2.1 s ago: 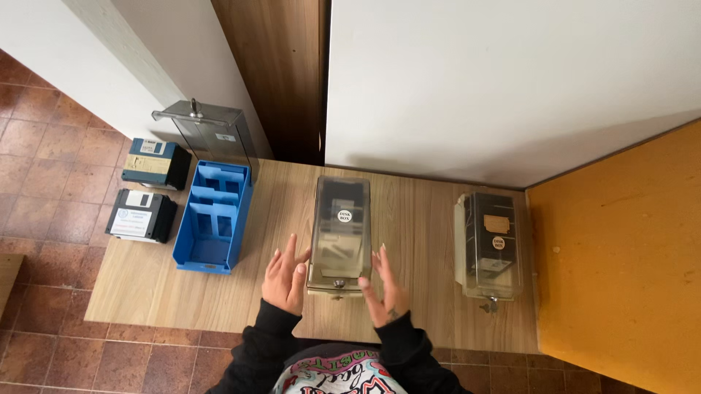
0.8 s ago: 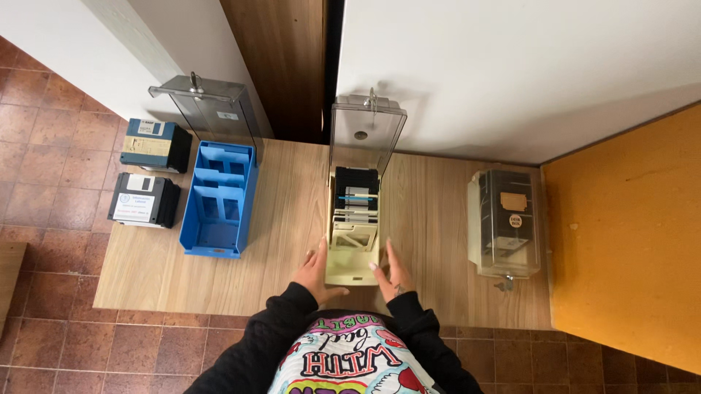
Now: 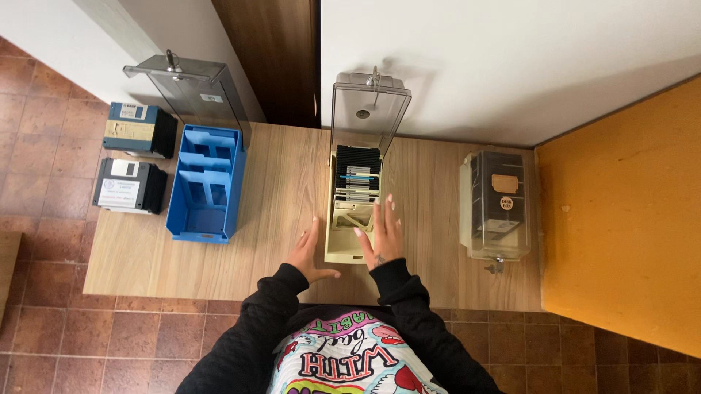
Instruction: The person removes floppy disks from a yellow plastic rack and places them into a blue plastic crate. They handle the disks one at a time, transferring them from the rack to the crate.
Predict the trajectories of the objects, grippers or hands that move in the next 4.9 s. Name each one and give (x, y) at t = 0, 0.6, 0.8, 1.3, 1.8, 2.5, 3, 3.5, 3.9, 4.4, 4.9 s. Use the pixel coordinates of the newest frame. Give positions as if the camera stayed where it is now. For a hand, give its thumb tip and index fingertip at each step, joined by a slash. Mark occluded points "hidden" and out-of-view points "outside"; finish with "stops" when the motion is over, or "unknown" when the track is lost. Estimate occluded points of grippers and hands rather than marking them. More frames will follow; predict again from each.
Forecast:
beige floppy disk: (354, 205) (354, 205) (354, 205) (354, 205) (305, 240) (289, 251) (289, 251) hidden hidden hidden hidden
black floppy disk with pale blue label: hidden hidden hidden hidden (358, 204) (358, 204) (358, 203) (292, 248) (289, 251) stops
black floppy disk with pale blue label: hidden hidden hidden hidden hidden hidden hidden (357, 204) (357, 204) (357, 204) (324, 216)
left hand: (346, 278)/(320, 215) (351, 285)/(322, 227) (352, 288)/(323, 230) (323, 302)/(308, 249) (309, 286)/(258, 247) (304, 280)/(262, 248) (296, 270)/(260, 244) stops
right hand: (358, 230)/(377, 200) (362, 270)/(372, 233) (367, 276)/(368, 244) (365, 207)/(390, 167) (308, 221)/(307, 210) (355, 207)/(378, 183) (372, 193)/(383, 182) (290, 236)/(294, 223) (292, 237)/(302, 221) (368, 207)/(390, 165) (334, 198)/(339, 184)

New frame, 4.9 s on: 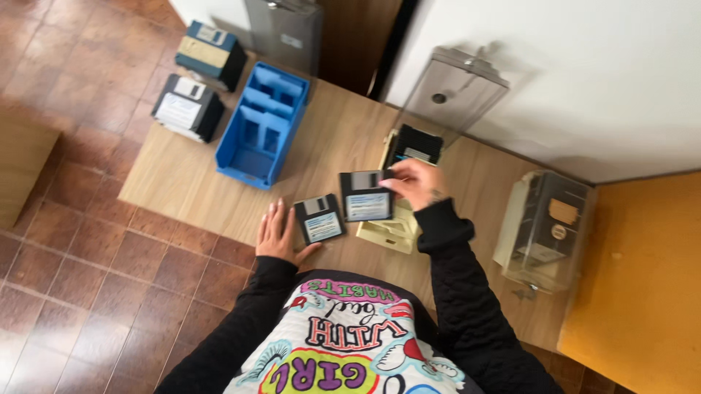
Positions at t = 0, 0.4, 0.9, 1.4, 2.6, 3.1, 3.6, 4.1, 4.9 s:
black floppy disk with pale blue label: (367, 196) (323, 218) (320, 219) (317, 218) hidden hidden hidden hidden hidden
beige Microsoft floppy disk: hidden (401, 190) (401, 190) (401, 190) (320, 216) (315, 216) (315, 216) (315, 216) hidden
black floppy disk with picture label: hidden hidden hidden hidden (399, 191) (399, 191) (399, 191) (365, 191) (312, 218)
right hand: (384, 180)/(392, 168) (330, 204)/(333, 197) (327, 207)/(334, 193) (386, 196)/(415, 172) (330, 198)/(328, 191) (356, 204)/(364, 189) (412, 191)/(441, 176) (387, 174)/(394, 161) (342, 198)/(354, 186)

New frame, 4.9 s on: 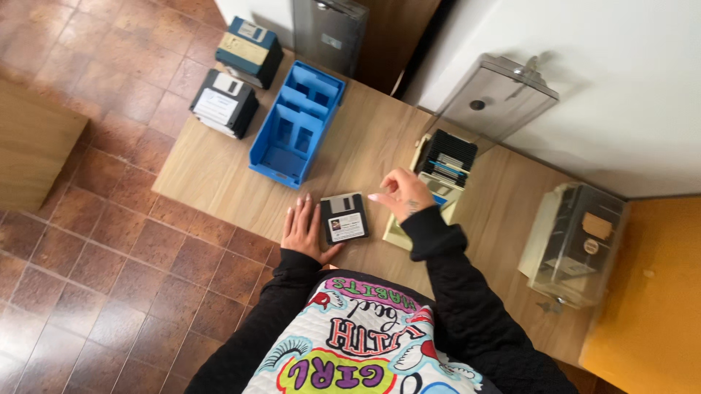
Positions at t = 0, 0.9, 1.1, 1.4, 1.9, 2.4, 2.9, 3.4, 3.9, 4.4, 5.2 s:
beige floppy disk with blue label: (440, 194) (439, 186) (431, 187) (353, 216) (343, 219) (338, 217) (338, 217) (338, 217) (338, 217) hidden hidden
beige Microsoft floppy disk: hidden hidden hidden hidden hidden hidden (428, 189) (428, 189) (372, 201) (340, 219) (333, 217)
pale yellow plastic divider: hidden hidden hidden (431, 195) (431, 195) (427, 193) (418, 210) stops
right hand: (375, 199)/(387, 187) (452, 190)/(466, 181) (450, 181)/(461, 169) (364, 199)/(366, 187) (356, 206)/(366, 192) (432, 200)/(466, 171) (417, 237)/(429, 228) (431, 195)/(469, 158) (386, 183)/(388, 168) (350, 203)/(360, 183) (430, 194)/(461, 174)

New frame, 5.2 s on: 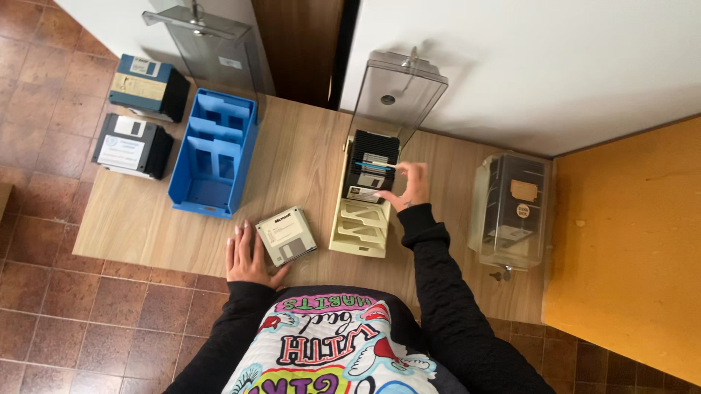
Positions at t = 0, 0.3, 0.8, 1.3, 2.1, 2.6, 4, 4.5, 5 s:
black floppy disk with picture label: (366, 188) (373, 184) (317, 214) (288, 237) (281, 236) (281, 236) hidden hidden hidden
black floppy disk with green label: hidden hidden hidden (365, 188) (365, 188) (371, 176) (281, 236) stops
black floppy disk with blue logo label: hidden hidden hidden hidden hidden hidden (362, 182) (362, 182) (331, 196)
right hand: (373, 193)/(397, 168) (382, 181)/(395, 167) (326, 195)/(327, 179) (293, 223)/(298, 201) (372, 194)/(397, 166) (383, 171)/(389, 166) (346, 202)/(368, 194) (369, 187)/(397, 169) (347, 181)/(356, 166)

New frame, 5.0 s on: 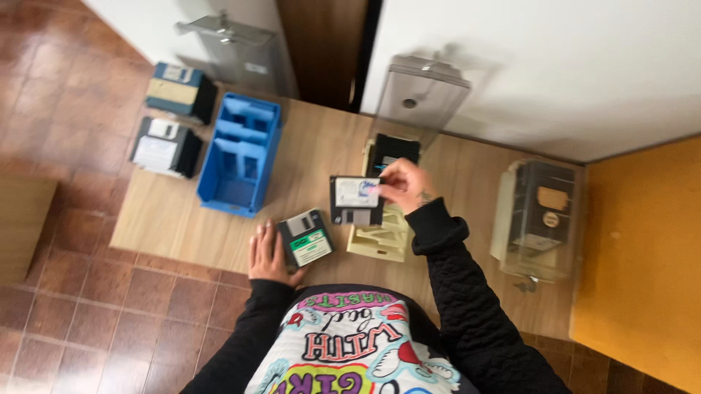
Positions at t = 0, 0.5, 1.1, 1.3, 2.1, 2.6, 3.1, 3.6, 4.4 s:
black floppy disk with blue logo label: (357, 201) (310, 241) (306, 239) (306, 239) (306, 239) hidden hidden hidden hidden
black floppy disk with red-edged white label: hidden (388, 190) (388, 190) (388, 190) (378, 192) (303, 242) (297, 241) stops
black floppy disk with red lettering: hidden hidden hidden hidden hidden (386, 188) (386, 188) (386, 188) (324, 225)
right hand: (374, 186)/(383, 172) (317, 224)/(319, 211) (396, 184)/(412, 177) (400, 193)/(427, 177) (392, 178)/(398, 167) (308, 229)/(311, 217) (338, 216)/(342, 197) (394, 189)/(426, 168) (329, 204)/(335, 186)

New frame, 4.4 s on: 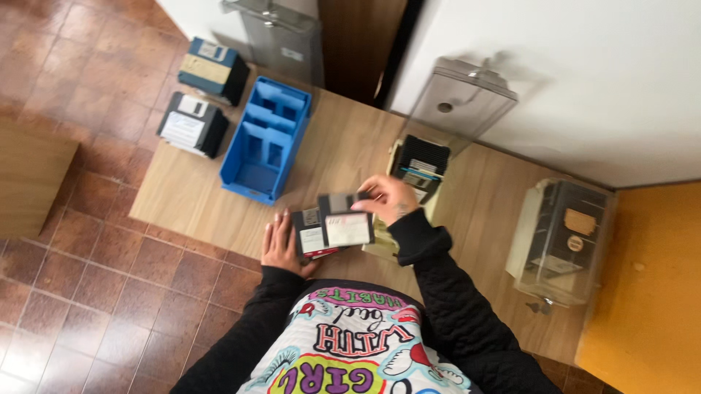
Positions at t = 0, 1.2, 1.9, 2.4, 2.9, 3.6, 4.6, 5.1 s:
black floppy disk with red lettering: (346, 219) (318, 233) (318, 233) hidden hidden hidden hidden hidden
black floppy disk with white and purple label: (416, 182) (416, 182) (415, 180) (316, 234) (317, 233) (317, 233) hidden hidden
black floppy disk with blue-striped label: hidden hidden hidden (412, 185) (412, 185) (408, 183) (316, 236) (313, 235)
right hand: (354, 199)/(363, 181) (420, 196)/(448, 186) (426, 176)/(434, 167) (326, 220)/(327, 210) (356, 209)/(368, 190) (411, 187)/(435, 164) (326, 220)/(329, 204) (377, 211)/(390, 199)

